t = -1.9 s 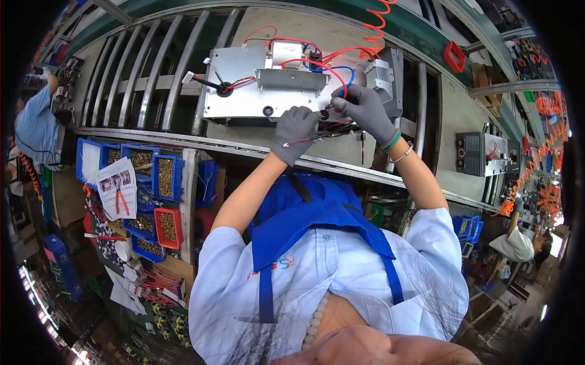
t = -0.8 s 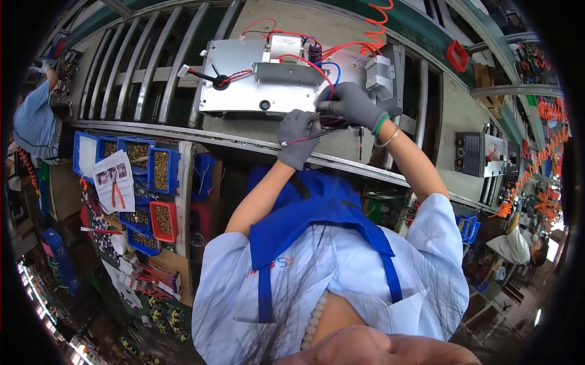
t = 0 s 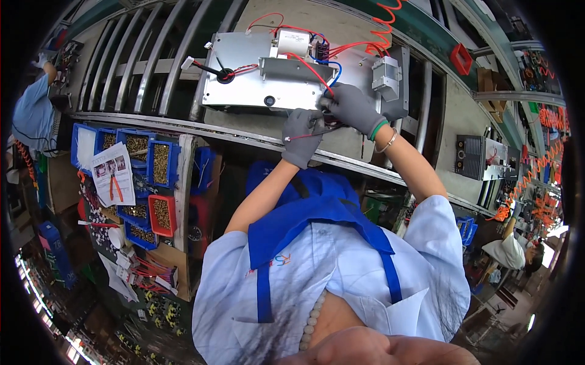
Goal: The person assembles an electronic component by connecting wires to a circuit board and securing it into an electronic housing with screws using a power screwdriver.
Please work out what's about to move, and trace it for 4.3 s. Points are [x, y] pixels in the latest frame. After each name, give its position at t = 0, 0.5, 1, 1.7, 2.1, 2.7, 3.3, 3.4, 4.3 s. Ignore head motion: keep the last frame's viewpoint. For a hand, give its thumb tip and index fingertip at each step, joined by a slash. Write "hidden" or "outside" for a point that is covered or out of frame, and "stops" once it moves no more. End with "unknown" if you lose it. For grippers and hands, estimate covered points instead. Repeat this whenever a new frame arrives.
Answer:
red and blue wire pair: [329, 85] [342, 77] [336, 72] [332, 75] [327, 84] [324, 90] [323, 92] [323, 91] [317, 88]
left hand: [320, 121]/[319, 117] [322, 119]/[318, 115] [325, 120]/[318, 122] [317, 122]/[314, 118] [312, 129]/[309, 128] [316, 137]/[314, 132] [314, 134]/[316, 132] [312, 134]/[308, 127] [309, 94]/[302, 90]
right hand: [325, 101]/[329, 99] [331, 99]/[331, 100] [331, 88]/[334, 94] [335, 76]/[338, 75] [334, 83]/[337, 85] [338, 129]/[341, 122] [335, 135]/[339, 124] [334, 131]/[338, 123] [321, 119]/[316, 120]

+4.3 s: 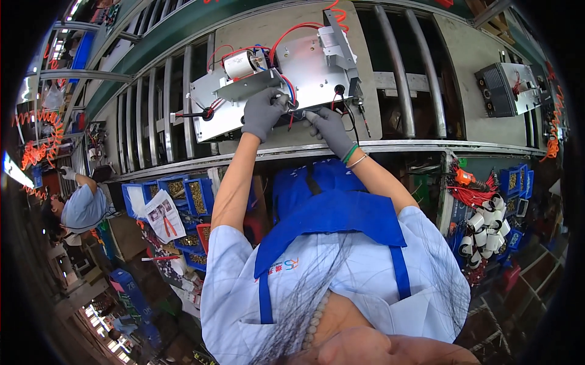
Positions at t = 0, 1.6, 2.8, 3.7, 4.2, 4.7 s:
left hand: [285, 98]/[280, 96] [315, 125]/[319, 122] [320, 140]/[318, 141] [277, 193]/[278, 191] [309, 249]/[313, 248] [273, 303]/[277, 308]
right hand: [306, 115]/[306, 117] [282, 141]/[292, 140] [306, 35]/[296, 28] [277, 59]/[256, 45] [275, 202]/[263, 196] [272, 240]/[264, 237]

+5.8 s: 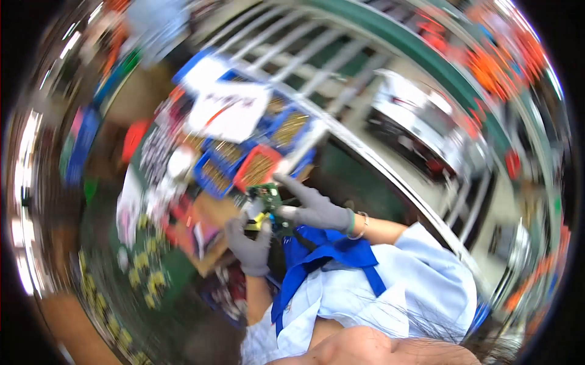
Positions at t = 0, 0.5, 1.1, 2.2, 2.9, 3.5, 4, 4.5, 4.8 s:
green circuit board with yellow transformer: [267, 210] [448, 159] [480, 152] [461, 143] [466, 142] stops
orange and black power screwdriver: [492, 250] [492, 250] [492, 250] [492, 250] [492, 250] [492, 250] [492, 250] [447, 279] [459, 292]
slim gray pneumatic screwdriver: hidden hidden hidden hidden hidden [481, 149] [461, 184] [460, 176] [460, 176]
left hand: [268, 224]/[250, 217] [434, 185]/[431, 177] [453, 184]/[452, 173] [425, 178]/[422, 170] [331, 153]/[322, 148] [291, 144]/[297, 132] [278, 130]/[280, 125] [291, 98]/[292, 96] [414, 116]/[412, 116]
right hand: [285, 210]/[280, 179] [456, 162]/[467, 151] [475, 162]/[478, 149] [458, 146]/[459, 137] [502, 155]/[505, 150] [480, 120]/[481, 109] [475, 188]/[482, 179] [448, 288]/[454, 281] [461, 292]/[470, 288]

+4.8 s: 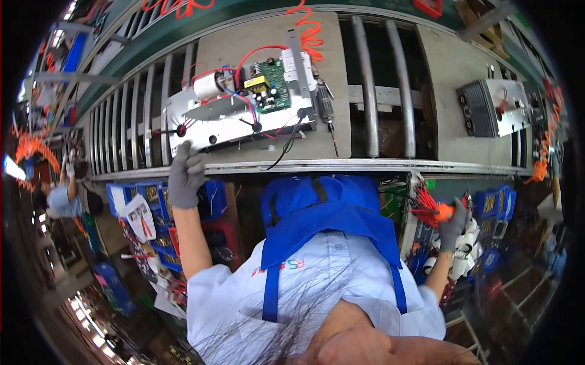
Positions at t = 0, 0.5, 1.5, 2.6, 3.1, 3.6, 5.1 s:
green circuit board with yellow transformer: [265, 86] [265, 86] [265, 86] [258, 82] [272, 75] [270, 76] [268, 85]
orange and black power screwdriver: [444, 213] [520, 224] [395, 95] [266, 32] [221, 31] [205, 30] [387, 90]
left hand: [184, 147]/[186, 145] [323, 135]/[335, 138] [257, 116]/[273, 113] [256, 101]/[258, 88] [270, 96]/[266, 84] [270, 94]/[266, 82] [257, 132]/[272, 124]
right hand: [446, 212]/[457, 201] [532, 262]/[548, 227] [448, 108]/[412, 3] [288, 39]/outside [249, 41]/[262, 2] [238, 50]/[246, 6] [436, 136]/[409, 7]

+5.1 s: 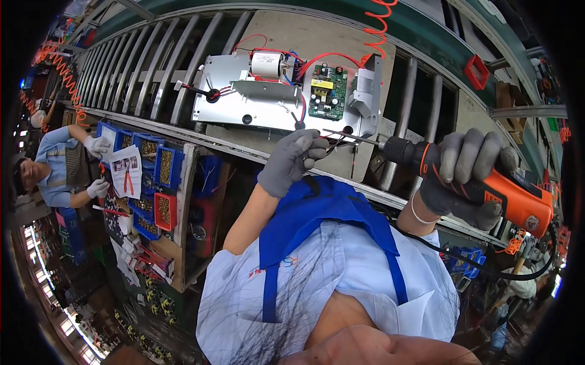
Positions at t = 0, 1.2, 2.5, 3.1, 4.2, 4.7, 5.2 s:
orange and black power screwdriver: [475, 181] [472, 157] [411, 10] outside [488, 139] [466, 105] outside
left hand: [305, 136]/[317, 133] [313, 121]/[324, 124] [316, 128]/[329, 128] [313, 129]/[327, 129] [303, 116]/[318, 118] [300, 103]/[316, 106] [323, 125]/[337, 120]
right hand: [491, 223]/[520, 152] [494, 193]/[507, 113] [390, 11]/outside outside [511, 191]/[532, 99] [508, 163]/[516, 53] outside

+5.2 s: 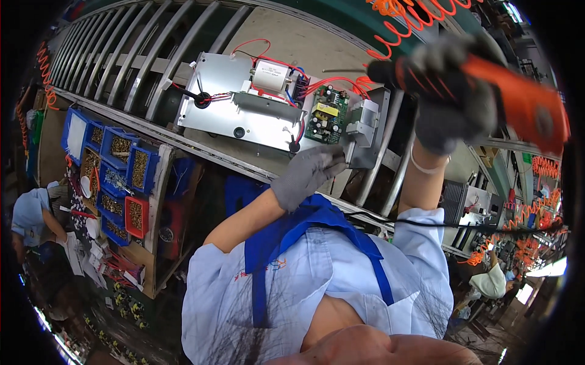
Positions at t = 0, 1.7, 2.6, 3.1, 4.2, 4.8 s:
orange and black power screwdriver: [475, 93] [478, 106] [457, 215] [455, 210] [419, 118] [404, 68]
left hand: [327, 151]/[340, 147] [304, 150]/[313, 149] [298, 153]/[308, 155] [297, 151]/[311, 153] [304, 155]/[318, 158] [295, 170]/[309, 168]
right hand: [485, 85]/[466, 23] [513, 117]/[500, 80] [467, 251]/[495, 203] [465, 242]/[498, 191] [362, 132]/[361, 82] [364, 121]/[366, 85]

